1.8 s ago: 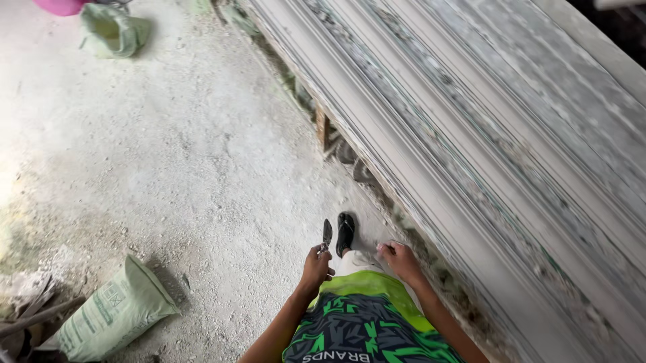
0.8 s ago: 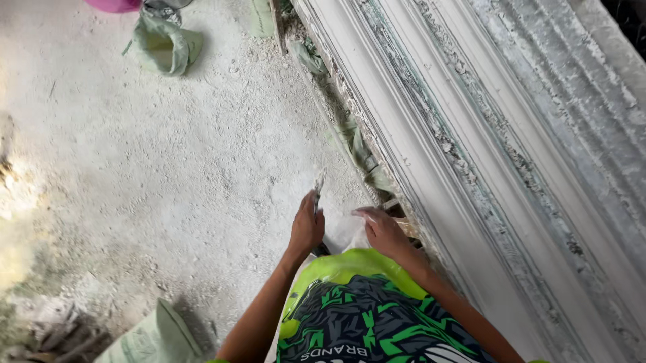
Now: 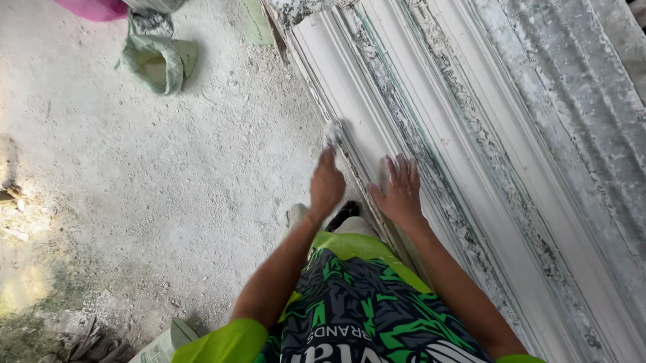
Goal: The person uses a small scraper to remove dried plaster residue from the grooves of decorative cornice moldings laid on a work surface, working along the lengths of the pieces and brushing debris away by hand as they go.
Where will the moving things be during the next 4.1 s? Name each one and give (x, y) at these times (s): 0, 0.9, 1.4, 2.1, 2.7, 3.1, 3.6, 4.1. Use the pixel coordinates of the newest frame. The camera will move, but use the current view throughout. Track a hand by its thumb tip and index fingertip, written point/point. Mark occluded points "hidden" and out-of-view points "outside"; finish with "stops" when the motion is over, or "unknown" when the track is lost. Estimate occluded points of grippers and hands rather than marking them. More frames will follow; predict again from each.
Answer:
small metal scraper: (332, 141) (302, 85) (302, 94) (274, 55) (299, 119) (300, 122) (328, 154) (376, 256)
left hand: (331, 169)/(328, 145) (311, 130)/(307, 105) (306, 122)/(300, 95) (277, 75)/(264, 50) (279, 120)/(289, 119) (281, 119)/(290, 122) (310, 152)/(317, 154) (353, 250)/(363, 255)
right hand: (370, 184)/(388, 156) (342, 150)/(367, 116) (344, 154)/(369, 120) (341, 155)/(366, 121) (345, 218)/(342, 222) (356, 251)/(359, 245) (356, 256)/(358, 251) (342, 276)/(343, 272)

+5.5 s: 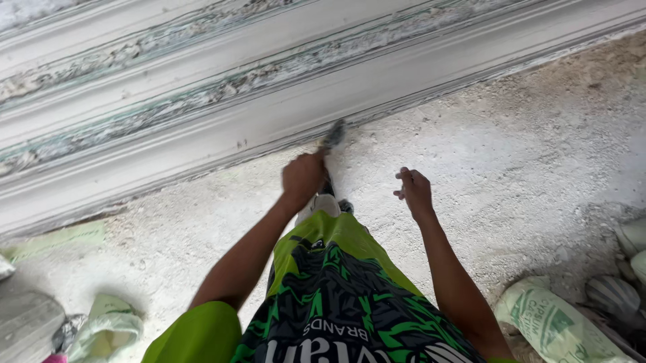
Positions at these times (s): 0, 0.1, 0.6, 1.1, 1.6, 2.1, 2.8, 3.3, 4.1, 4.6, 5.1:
small metal scraper: (330, 139) (365, 131) (375, 135) (409, 121) (508, 80) (571, 67) (607, 58) (627, 51) (626, 48) (637, 47) (590, 60)
long white plaster cornice molding: (318, 106) (318, 106) (318, 106) (318, 106) (318, 106) (318, 106) (318, 106) (318, 106) (540, 38) (555, 25) (544, 21)
left hand: (320, 162)/(326, 151) (357, 149)/(360, 144) (358, 163)/(366, 151) (397, 139)/(403, 131) (497, 100)/(497, 95) (561, 84)/(560, 79) (590, 84)/(597, 72) (620, 69)/(617, 66) (619, 66)/(614, 64) (627, 77)/(632, 55) (571, 83)/(590, 67)
right hand: (402, 167)/(395, 176) (402, 163)/(394, 171) (445, 177)/(439, 175) (467, 150)/(462, 146) (525, 140)/(519, 134) (554, 145)/(547, 141) (603, 110)/(593, 106) outside outside outside outside

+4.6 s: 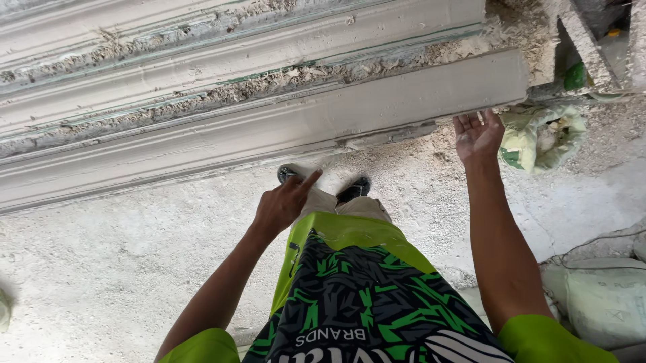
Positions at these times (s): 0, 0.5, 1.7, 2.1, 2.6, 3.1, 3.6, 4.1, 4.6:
small metal scraper: (323, 166) (309, 163) (397, 142) (427, 140) (332, 137) (363, 132) (412, 122) (463, 113) (500, 107)
left hand: (308, 194)/(315, 174) (287, 184)/(303, 172) (380, 156)/(392, 146) (411, 157)/(420, 141) (317, 160)/(322, 152) (351, 150)/(356, 144) (396, 145)/(402, 133) (454, 133)/(454, 122) (492, 123)/(490, 109)
right hand: (492, 104)/(479, 99) (479, 96)/(465, 91) (459, 168)/(448, 174) (433, 167)/(427, 174) (433, 178)/(429, 175) (428, 173)/(425, 171) (424, 171)/(419, 166) (452, 185)/(447, 178) (474, 185)/(467, 177)

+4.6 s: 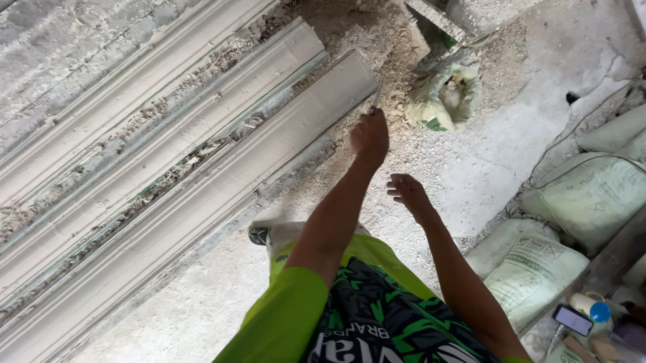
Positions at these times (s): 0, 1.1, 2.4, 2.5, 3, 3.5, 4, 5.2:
small metal scraper: (374, 105) (264, 224) outside outside outside outside outside outside
left hand: (375, 120)/(369, 110) (274, 250)/(271, 239) outside outside outside outside outside outside
right hand: (394, 174)/(387, 170) (374, 73)/(356, 80) (143, 359)/(160, 345) outside outside outside outside outside

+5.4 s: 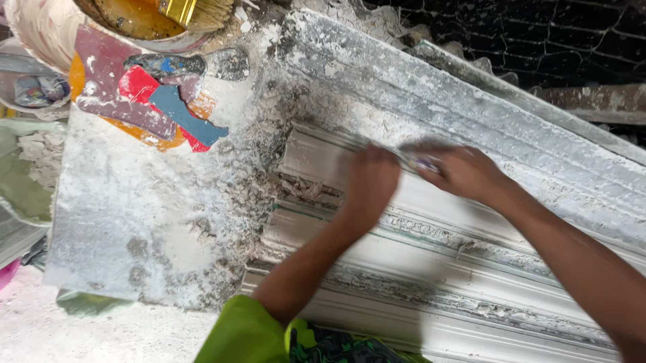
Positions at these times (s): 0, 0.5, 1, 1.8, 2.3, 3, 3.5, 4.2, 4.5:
small metal scraper: (404, 157) (324, 120) (365, 142) (477, 183) (445, 166) (538, 199) (569, 214) (632, 232) (592, 219)
left hand: (384, 165)/(381, 162) (332, 139)/(325, 131) (358, 141)/(348, 126) (470, 174)/(464, 172) (431, 165)/(441, 160) (532, 211)/(530, 197) (569, 221)/(559, 204) (634, 238)/(626, 224) (591, 222)/(591, 217)
right hand: (415, 172)/(405, 153) (334, 198)/(334, 150) (489, 274)/(508, 263) (487, 249)/(530, 243) (480, 238)/(518, 233) (596, 272)/(625, 268) (607, 287)/(621, 275) outside outside

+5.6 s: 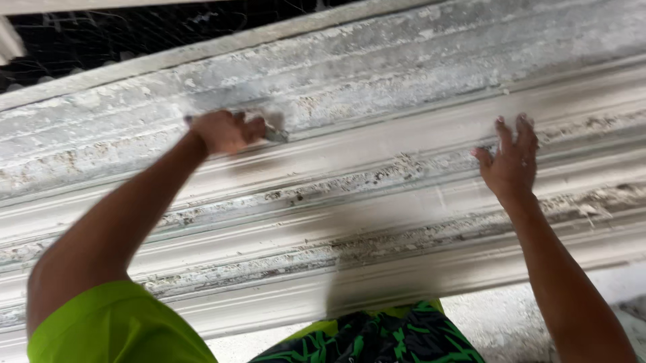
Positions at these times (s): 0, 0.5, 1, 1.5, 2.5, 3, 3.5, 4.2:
small metal scraper: (266, 132) (270, 131) (382, 103) (502, 65) (591, 53) outside outside (509, 192)
left hand: (243, 142)/(257, 126) (263, 132)/(279, 119) (373, 115)/(363, 100) (504, 74)/(490, 54) (572, 58)/(576, 50) outside/(645, 34) outside (512, 200)/(502, 210)
right hand: (473, 150)/(499, 122) (466, 147)/(494, 118) (464, 149)/(487, 120) (477, 165)/(485, 138) outside outside outside outside

